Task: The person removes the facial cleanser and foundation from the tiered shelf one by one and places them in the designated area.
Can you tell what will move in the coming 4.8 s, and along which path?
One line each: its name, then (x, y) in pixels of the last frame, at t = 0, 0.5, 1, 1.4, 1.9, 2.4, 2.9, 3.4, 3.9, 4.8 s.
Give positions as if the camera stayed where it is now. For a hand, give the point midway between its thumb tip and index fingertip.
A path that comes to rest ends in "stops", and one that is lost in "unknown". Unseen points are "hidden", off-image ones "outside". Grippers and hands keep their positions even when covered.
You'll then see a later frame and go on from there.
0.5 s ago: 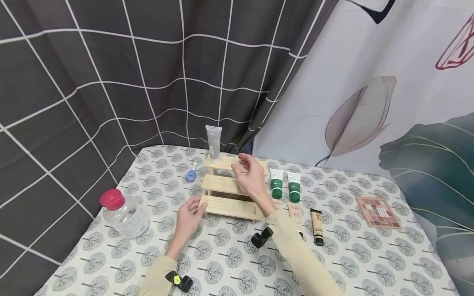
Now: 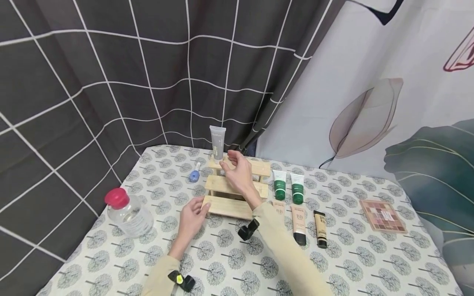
translucent gray facial cleanser tube: (218, 142) (217, 142) (218, 141) (219, 143) (239, 138) (258, 140) (281, 143) (303, 148) (318, 159) (320, 182)
right hand: (227, 156) (221, 155) (220, 154) (223, 154) (239, 153) (260, 154) (281, 157) (304, 162) (318, 174) (322, 195)

